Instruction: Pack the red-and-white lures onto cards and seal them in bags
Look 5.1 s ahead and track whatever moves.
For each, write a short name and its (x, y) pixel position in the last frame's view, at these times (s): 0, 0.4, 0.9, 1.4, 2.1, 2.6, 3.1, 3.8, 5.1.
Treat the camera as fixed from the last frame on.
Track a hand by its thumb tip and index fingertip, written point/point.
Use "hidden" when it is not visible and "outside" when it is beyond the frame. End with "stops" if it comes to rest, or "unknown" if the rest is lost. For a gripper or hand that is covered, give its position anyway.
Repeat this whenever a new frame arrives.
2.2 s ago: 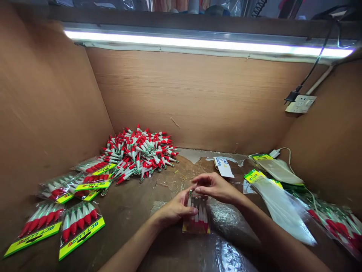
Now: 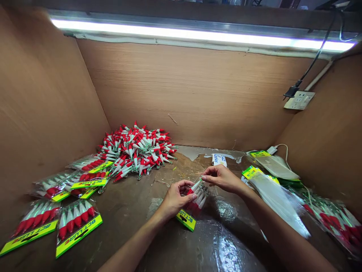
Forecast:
clear bag of lures with yellow header: (192, 205) (192, 206) (193, 206) (194, 207) (196, 207) (198, 211) (197, 210) stops
left hand: (198, 196)/(196, 187) (197, 195)/(195, 186) (197, 195)/(196, 185) (198, 197)/(196, 185) (198, 197)/(195, 195) (199, 197)/(194, 187) (201, 201)/(198, 199) (204, 202)/(198, 201) (201, 200)/(197, 198)
right hand: (203, 178)/(203, 180) (203, 178)/(202, 175) (201, 181)/(198, 178) (201, 180)/(198, 179) (198, 183)/(196, 183) (198, 189)/(192, 187) (199, 187)/(193, 185) (200, 188)/(197, 188) (201, 187)/(200, 189)

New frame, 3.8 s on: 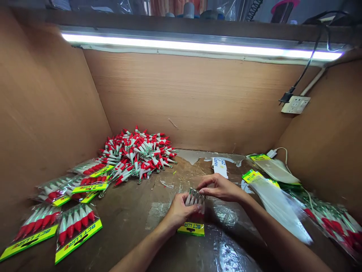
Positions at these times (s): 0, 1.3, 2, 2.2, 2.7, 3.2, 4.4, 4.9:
clear bag of lures with yellow header: (193, 212) (194, 214) (197, 216) (198, 217) (198, 219) (195, 216) (200, 226) (198, 222)
left hand: (204, 206)/(198, 205) (201, 204)/(198, 202) (201, 201)/(195, 201) (201, 202)/(196, 201) (196, 194)/(198, 197) (190, 186)/(196, 189) (194, 192)/(199, 193) (191, 186)/(195, 183)
right hand: (200, 192)/(197, 192) (200, 191)/(200, 193) (200, 189)/(194, 190) (200, 190)/(193, 191) (199, 183)/(195, 171) (197, 188)/(197, 186) (208, 170)/(207, 175) (232, 177)/(225, 172)

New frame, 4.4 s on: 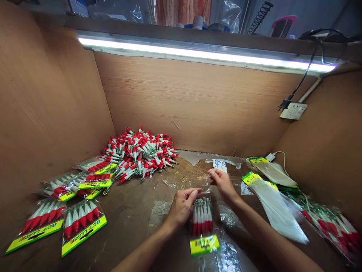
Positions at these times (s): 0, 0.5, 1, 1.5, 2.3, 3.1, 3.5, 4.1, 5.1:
white card sleeve with blue lettering: (219, 165) (219, 165) (219, 165) (219, 165) (219, 165) (219, 165) (219, 165) (175, 200) (171, 199)
clear bag of lures with yellow header: (203, 223) (201, 219) (201, 226) (197, 231) (196, 231) (115, 166) (88, 164) stops
left hand: (197, 190)/(202, 192) (195, 185)/(198, 182) (200, 195)/(200, 199) (200, 212)/(201, 191) (194, 234)/(200, 208) (119, 175)/(108, 152) (162, 191)/(162, 166) (175, 218)/(182, 193) (177, 214)/(180, 192)
right hand: (210, 170)/(209, 175) (233, 177)/(226, 172) (205, 195)/(206, 198) (204, 201)/(204, 203) (219, 222)/(206, 215) (227, 204)/(216, 196) (223, 170)/(218, 167) (160, 160)/(160, 161) (140, 148)/(141, 143)

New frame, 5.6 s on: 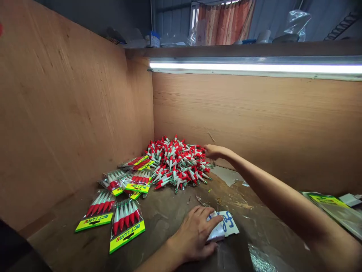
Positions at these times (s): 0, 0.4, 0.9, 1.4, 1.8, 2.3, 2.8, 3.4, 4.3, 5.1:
white card sleeve with blue lettering: (222, 226) (223, 225) (222, 225) (222, 225) (222, 226) (222, 227) (223, 226) (222, 225) (231, 239) (234, 245)
left hand: (218, 249)/(225, 218) (219, 253)/(228, 222) (218, 251)/(227, 220) (221, 250)/(226, 219) (218, 252)/(226, 219) (218, 252)/(226, 220) (215, 249)/(225, 218) (214, 250)/(223, 217) (219, 262)/(233, 230) (222, 268)/(231, 222)
right hand: (205, 159)/(205, 158) (221, 178)/(217, 173) (185, 158)/(189, 148) (186, 154)/(188, 151) (188, 152)/(190, 150) (225, 176)/(223, 175) (196, 169)/(190, 162) (205, 167)/(203, 166) (217, 182)/(217, 183) (251, 227)/(247, 225)

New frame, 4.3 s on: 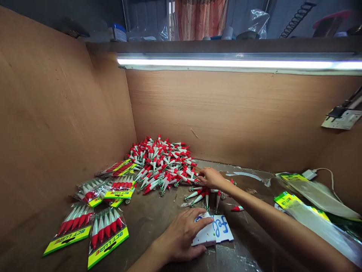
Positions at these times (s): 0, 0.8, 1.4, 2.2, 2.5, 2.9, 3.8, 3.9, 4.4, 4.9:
white card sleeve with blue lettering: (212, 230) (215, 235) (217, 231) (217, 234) (218, 238) (221, 238) (220, 237) (220, 237) (214, 233) (217, 237)
red-and-white lure: hidden (227, 208) (228, 225) (228, 234) (227, 239) (226, 247) stops
red-and-white lure: (238, 209) (238, 209) (238, 209) (238, 209) (238, 209) (238, 207) (247, 217) (247, 218) (237, 226) (226, 235)
left hand: (203, 253)/(215, 220) (206, 258)/(212, 213) (208, 250)/(215, 210) (210, 254)/(217, 212) (212, 261)/(218, 214) (213, 259)/(219, 215) (213, 259)/(217, 213) (213, 259)/(217, 213) (211, 256)/(217, 211) (210, 259)/(215, 212)
right hand: (201, 178)/(202, 179) (230, 215)/(228, 213) (238, 229)/(236, 229) (232, 237)/(232, 239) (225, 252)/(226, 251) (247, 207)/(236, 200) (252, 219)/(250, 214) (251, 221)/(248, 217) (222, 236)/(224, 240) unknown

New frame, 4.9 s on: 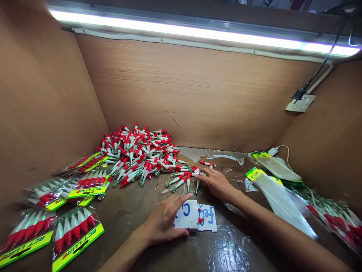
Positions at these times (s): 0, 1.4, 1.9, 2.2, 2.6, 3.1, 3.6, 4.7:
red-and-white lure: hidden (196, 190) (195, 190) (200, 191) (215, 204) (204, 203) hidden (201, 214)
red-and-white lure: hidden hidden hidden hidden (212, 180) (212, 180) (212, 180) (213, 199)
left hand: (187, 236)/(193, 195) (188, 238)/(194, 197) (186, 239)/(193, 197) (186, 240)/(189, 192) (186, 240)/(189, 193) (185, 229)/(190, 192) (186, 234)/(189, 189) (187, 234)/(186, 187)

